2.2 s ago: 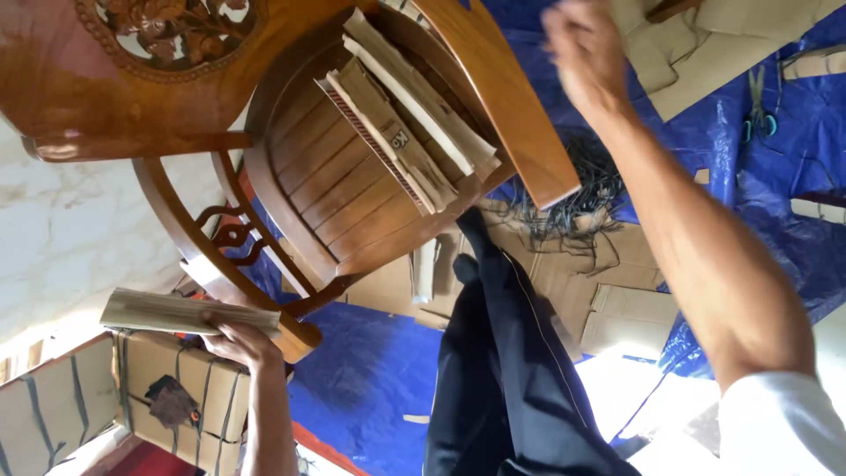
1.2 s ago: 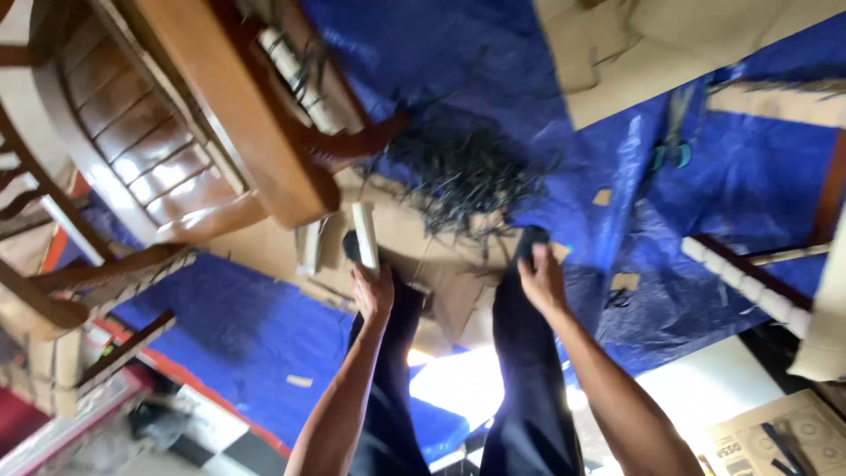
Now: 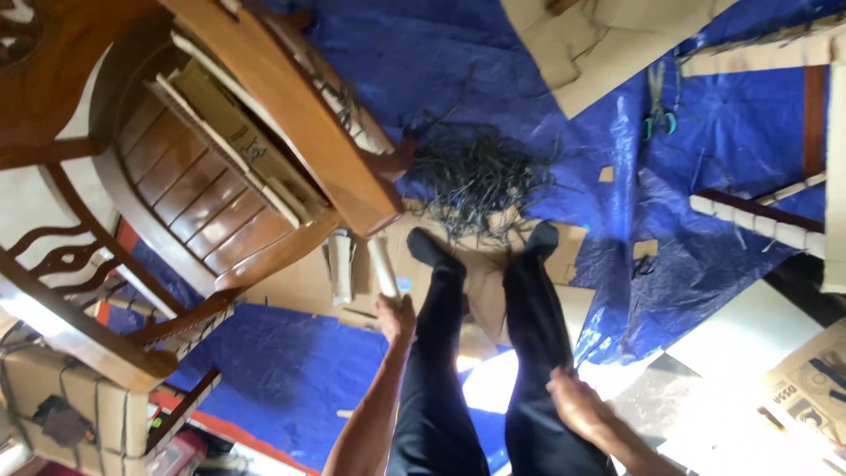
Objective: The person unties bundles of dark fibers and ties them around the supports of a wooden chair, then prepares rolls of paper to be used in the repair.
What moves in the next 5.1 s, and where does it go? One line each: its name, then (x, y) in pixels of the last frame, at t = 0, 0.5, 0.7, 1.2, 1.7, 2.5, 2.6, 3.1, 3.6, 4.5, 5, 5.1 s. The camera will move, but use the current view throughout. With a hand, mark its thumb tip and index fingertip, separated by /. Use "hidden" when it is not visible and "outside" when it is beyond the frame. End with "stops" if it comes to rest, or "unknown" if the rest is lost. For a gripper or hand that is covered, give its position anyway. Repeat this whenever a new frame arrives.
rolled cardboard piece: (385, 271) (411, 280) (415, 308) (418, 310) (410, 270) (355, 337) stops
bunch of dark fiber strips: hidden hidden hidden (624, 188) (529, 258) (431, 301) (412, 294) (423, 283) (450, 287) (435, 327) (428, 331) (435, 325)
left hand: (407, 295)/(390, 296) (415, 303)/(401, 296) (422, 322)/(408, 306) (434, 331)/(423, 319) (424, 294)/(415, 287) (419, 295)/(437, 286) (401, 285)/(412, 284) (427, 294)/(429, 284) (433, 308)/(436, 307) (417, 248)/(411, 239) (424, 252)/(426, 251) (422, 257)/(424, 254)
right hand: (556, 425)/(567, 410) (586, 217)/(590, 212) (635, 169)/(663, 163) (608, 192)/(612, 195) (523, 265)/(523, 270) (447, 314)/(453, 311) (435, 311)/(441, 308) (423, 302)/(420, 297) (446, 315)/(442, 315) (437, 333)/(436, 335) (431, 339)/(427, 337) (437, 333)/(433, 331)

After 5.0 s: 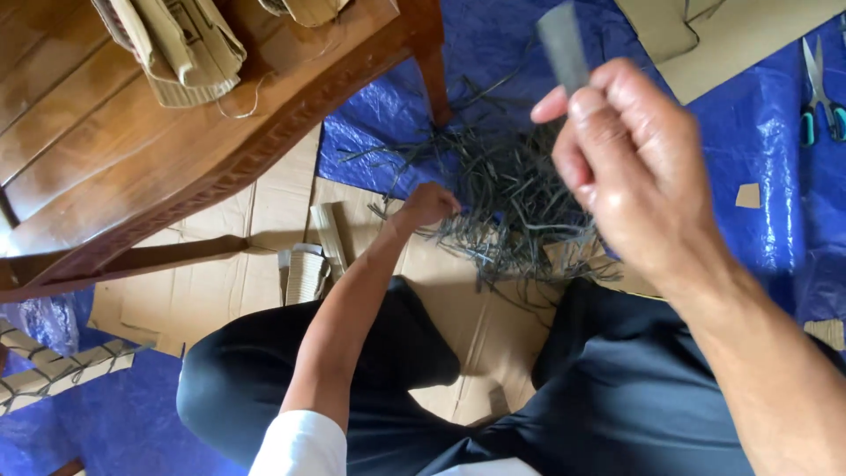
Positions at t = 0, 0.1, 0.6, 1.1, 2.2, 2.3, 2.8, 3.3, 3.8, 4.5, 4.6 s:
bunch of dark fiber strips: (568, 66) (594, 46) (480, 123) (450, 180) (492, 147) (574, 88) (498, 206) (541, 180) (617, 214) (740, 231) (721, 229)
loose pile of dark fiber strips: (509, 192) (509, 192) (509, 192) (509, 192) (509, 192) (509, 192) (582, 269) (559, 270) (532, 255) (530, 231) (547, 228)
carved wooden armchair: (119, 132) (119, 132) (73, 151) (56, 163) (78, 151) (86, 157) (125, 225) stops
left hand: (455, 210)/(458, 210) (451, 213)/(455, 212) (461, 105)/(433, 86) (414, 84)/(404, 96) (394, 92)/(383, 95) (405, 115)/(377, 99) (470, 266)/(440, 239) (454, 275)/(425, 253) (529, 344)/(554, 307) (546, 347)/(571, 316) (547, 330)/(566, 300)
right hand: (573, 97)/(548, 123) (593, 81)/(567, 106) (474, 163)/(479, 125) (459, 197)/(456, 188) (502, 180)/(495, 150) (562, 126)/(563, 88) (502, 218)/(517, 205) (547, 180)/(564, 222) (618, 245)/(614, 270) (724, 241)/(708, 278) (761, 247)/(747, 271)

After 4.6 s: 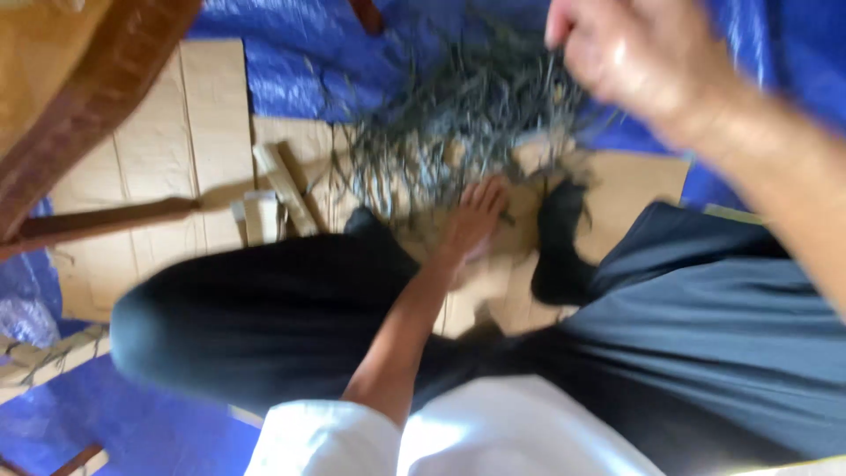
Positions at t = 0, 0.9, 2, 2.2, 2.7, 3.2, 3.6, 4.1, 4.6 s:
bunch of dark fiber strips: (535, 3) (447, 28) (389, 100) (391, 91) (416, 62) (403, 91) (392, 72) (410, 50) (397, 58)
loose pile of dark fiber strips: (463, 119) (413, 139) (391, 121) stops
left hand: (495, 229)/(505, 195) (413, 204)/(407, 178) (373, 138)/(371, 126) (402, 160)/(404, 151) (402, 186)/(403, 172) (368, 139)/(362, 130) (394, 133)/(395, 115) (353, 182)/(345, 172) (333, 157)/(333, 148)
right hand: (568, 4)/(565, 37) (449, 64)/(465, 96) (371, 103)/(377, 115) (370, 93)/(371, 112) (408, 68)/(422, 106) (395, 99)/(409, 124) (377, 87)/(393, 94) (398, 52)/(404, 85) (385, 73)/(393, 89)

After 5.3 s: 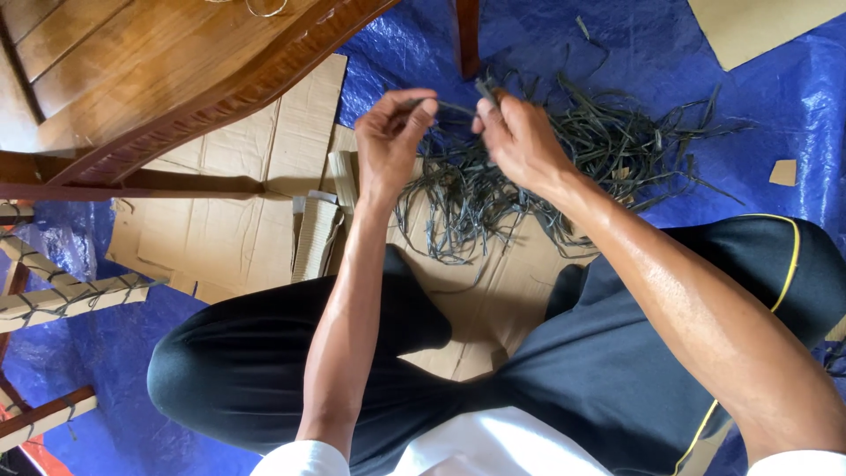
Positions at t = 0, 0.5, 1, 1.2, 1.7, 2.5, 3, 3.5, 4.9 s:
bunch of dark fiber strips: (489, 95) (494, 86) (518, 88) (527, 88) (557, 60) (533, 77) (518, 113) (524, 111) (466, 107)
left hand: (431, 108)/(431, 99) (420, 117)/(423, 106) (444, 163)/(441, 149) (459, 138)/(462, 123) (487, 194)/(499, 182) (455, 158)/(458, 157) (441, 147)/(441, 140) (431, 145)/(427, 130) (416, 130)/(419, 122)
right hand: (485, 103)/(480, 129) (485, 100)/(484, 127) (510, 95)/(509, 121) (510, 95)/(509, 130) (533, 53)/(504, 85) (516, 78)/(505, 117) (502, 107)/(504, 139) (503, 105)/(495, 152) (443, 114)/(447, 138)

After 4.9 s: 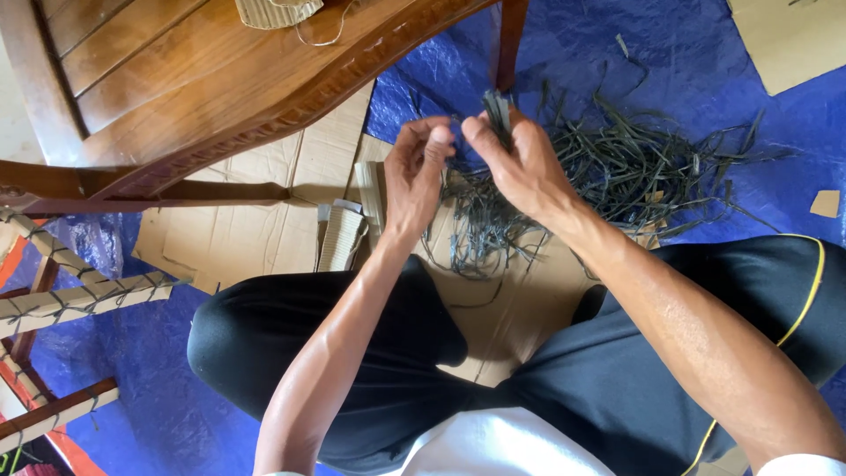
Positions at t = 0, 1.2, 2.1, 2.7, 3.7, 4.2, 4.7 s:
bunch of dark fiber strips: (498, 116) (526, 111) (515, 113) (509, 115) (514, 127) (531, 104) (538, 102)
left hand: (447, 136)/(449, 128) (448, 194)/(446, 188) (490, 133)/(493, 116) (483, 116)/(479, 108) (513, 129)/(521, 90) (466, 177)/(459, 161) (452, 154)/(451, 147)
right hand: (476, 122)/(477, 145) (501, 117)/(519, 145) (505, 109)/(490, 124) (497, 117)/(483, 129) (502, 137)/(492, 128) (512, 98)/(519, 131) (514, 101)/(528, 136)

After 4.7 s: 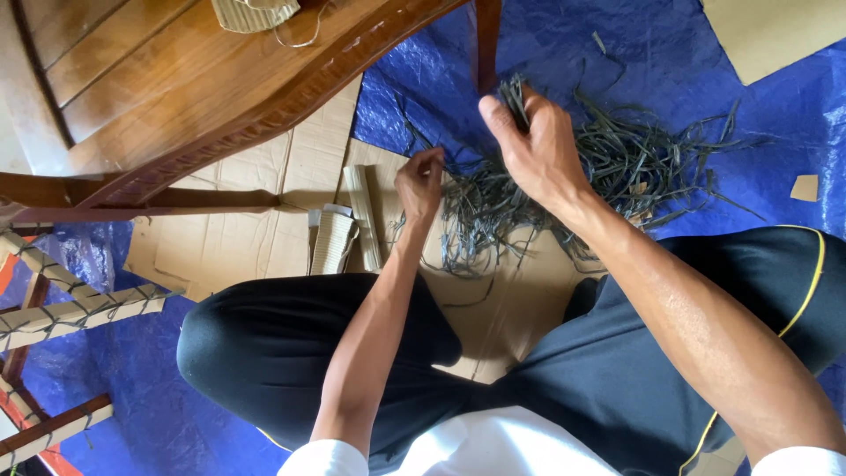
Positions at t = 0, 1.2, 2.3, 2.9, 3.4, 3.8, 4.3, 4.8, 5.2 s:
bunch of dark fiber strips: (516, 103) (508, 98) (566, 86) (556, 75) (552, 75) (499, 108) (515, 101) (528, 100) (554, 91)
left hand: (438, 158)/(438, 151) (481, 115)/(481, 104) (449, 154)/(444, 133) (477, 180)/(486, 170) (455, 146)/(457, 136) (473, 116)/(469, 100) (440, 153)/(438, 141) (436, 221)/(438, 204) (427, 125)/(422, 109)
right hand: (492, 102)/(508, 137) (495, 103)/(483, 132) (534, 83)/(537, 124) (535, 66)/(494, 84) (530, 71)/(511, 111) (480, 110)/(466, 122) (488, 106)/(498, 136) (499, 103)/(520, 138) (522, 83)/(525, 138)

